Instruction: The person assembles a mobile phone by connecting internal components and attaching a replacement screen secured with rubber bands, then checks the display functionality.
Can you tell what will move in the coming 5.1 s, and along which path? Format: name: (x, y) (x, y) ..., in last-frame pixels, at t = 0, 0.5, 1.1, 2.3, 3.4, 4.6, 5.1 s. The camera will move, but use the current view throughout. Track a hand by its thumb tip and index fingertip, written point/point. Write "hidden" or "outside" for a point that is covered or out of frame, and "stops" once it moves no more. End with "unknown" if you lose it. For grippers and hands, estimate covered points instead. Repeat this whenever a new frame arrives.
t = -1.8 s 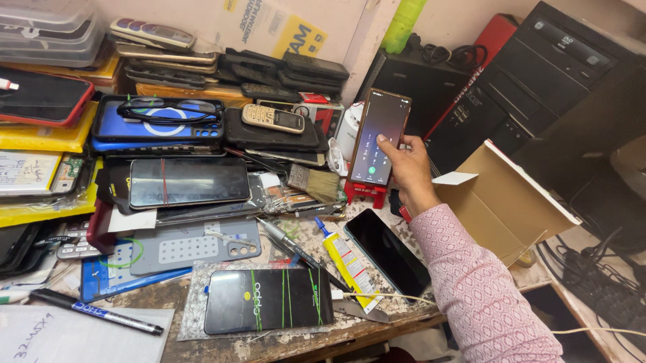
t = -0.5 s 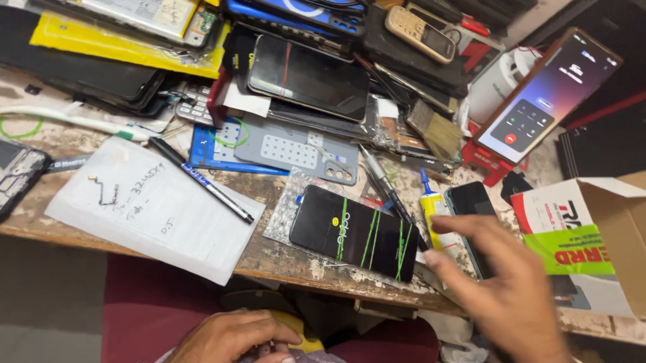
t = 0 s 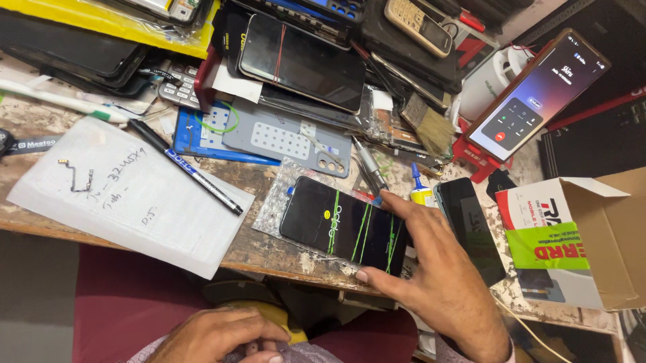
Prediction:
black Oppo phone with green rubber bands: (345, 227) (342, 228) (372, 221) (378, 240) (361, 228) stops
left hand: (275, 359)/(279, 341) (279, 362)/(296, 351) (340, 329)/(350, 290) (341, 225)/(353, 210) (322, 216)/(332, 206) (326, 213)/(339, 204) (324, 207)/(338, 204)
right hand: (363, 277)/(388, 191) (351, 278)/(365, 192) (367, 273)/(419, 201) (417, 261)/(424, 230) (460, 272)/(435, 252) (445, 279)/(434, 257) (429, 291)/(430, 262)

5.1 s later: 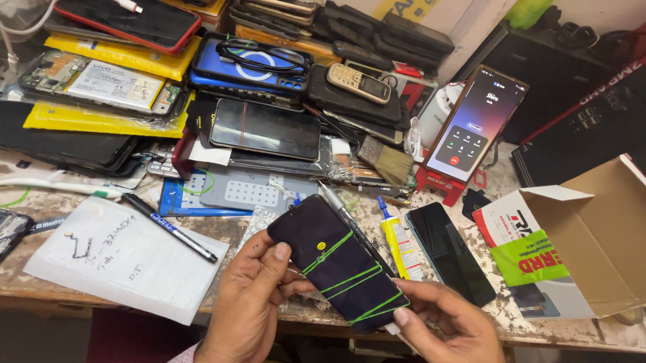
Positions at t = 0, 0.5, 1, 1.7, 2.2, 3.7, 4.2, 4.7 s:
black Oppo phone with green rubber bands: (337, 263) (342, 261) (344, 259) (356, 265) (358, 268) (357, 268) (354, 274) (350, 276)
left hand: (282, 244)/(297, 240) (288, 243)/(303, 234) (291, 245)/(304, 235) (310, 245)/(321, 234) (315, 248)/(324, 234) (332, 284)/(325, 225) (333, 285)/(330, 228) (332, 285)/(328, 230)
right hand: (402, 313)/(399, 284) (404, 306)/(399, 279) (406, 305)/(402, 272) (366, 348)/(405, 276) (367, 349)/(405, 281) (364, 348)/(401, 280) (368, 278)/(364, 259) (358, 264)/(353, 251)

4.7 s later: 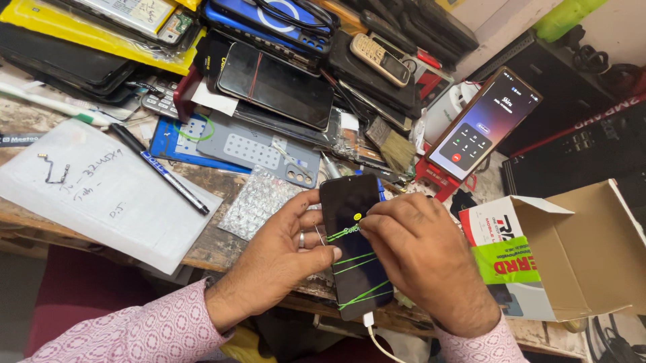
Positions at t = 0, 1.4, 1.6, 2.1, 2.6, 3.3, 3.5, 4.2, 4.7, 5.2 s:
black Oppo phone with green rubber bands: (356, 247) (359, 251) (357, 252) (358, 252) (357, 242) (355, 236) (355, 237) (352, 230) stops
left hand: (335, 253)/(338, 198) (335, 255)/(340, 201) (335, 255)/(339, 201) (334, 256)/(339, 201) (332, 249)/(331, 195) (334, 246)/(329, 193) (334, 245)/(332, 193) (331, 242)/(322, 189) stops
right hand: (368, 237)/(367, 222) (379, 229)/(366, 218) (372, 236)/(356, 222) (378, 237)/(334, 212) (408, 281)/(421, 229) (372, 313)/(403, 262) (362, 321)/(403, 260) (344, 302)/(406, 255) (341, 298)/(414, 252) (337, 282)/(414, 247)

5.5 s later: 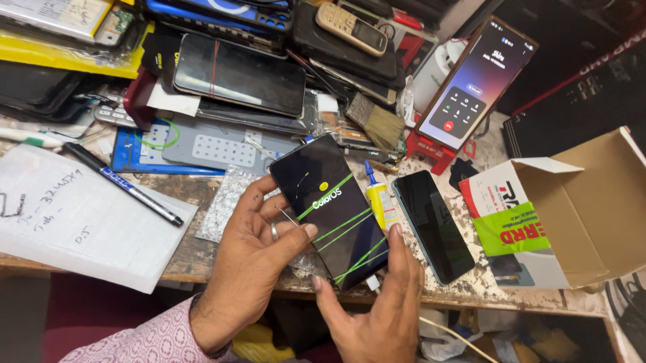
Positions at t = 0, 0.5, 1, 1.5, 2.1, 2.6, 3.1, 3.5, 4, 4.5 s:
black Oppo phone with green rubber bands: (330, 212) (333, 218) (333, 221) (333, 224) (330, 223) (330, 224) (325, 225) (322, 225) (330, 222) (329, 223)
left hand: (307, 230)/(288, 175) (299, 217)/(297, 179) (299, 212)/(297, 185) (299, 214)/(297, 183) (297, 216)/(293, 182) (297, 218)/(293, 186) (290, 217)/(282, 181) (286, 218)/(278, 183) (295, 218)/(290, 186) (297, 217)/(292, 184)
right hand: (322, 279)/(400, 229) (327, 282)/(403, 232) (327, 284)/(405, 235) (329, 286)/(403, 239) (328, 286)/(402, 240) (326, 285)/(403, 241) (320, 283)/(397, 242) (317, 284)/(397, 244) (326, 286)/(402, 240) (327, 287)/(403, 240)

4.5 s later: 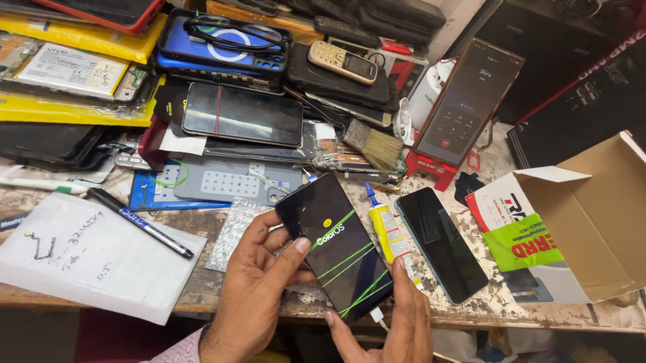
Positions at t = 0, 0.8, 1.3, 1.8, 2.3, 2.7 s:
left hand: (302, 244)/(298, 212) (300, 245)/(293, 214) (306, 246)/(304, 217) (303, 240)/(305, 214) (305, 243)/(308, 213) (310, 246)/(311, 215)
right hand: (336, 312)/(406, 262) (335, 307)/(406, 265) (337, 321)/(402, 260) (329, 339)/(334, 280) (343, 348)/(345, 290) (350, 302)/(373, 230)

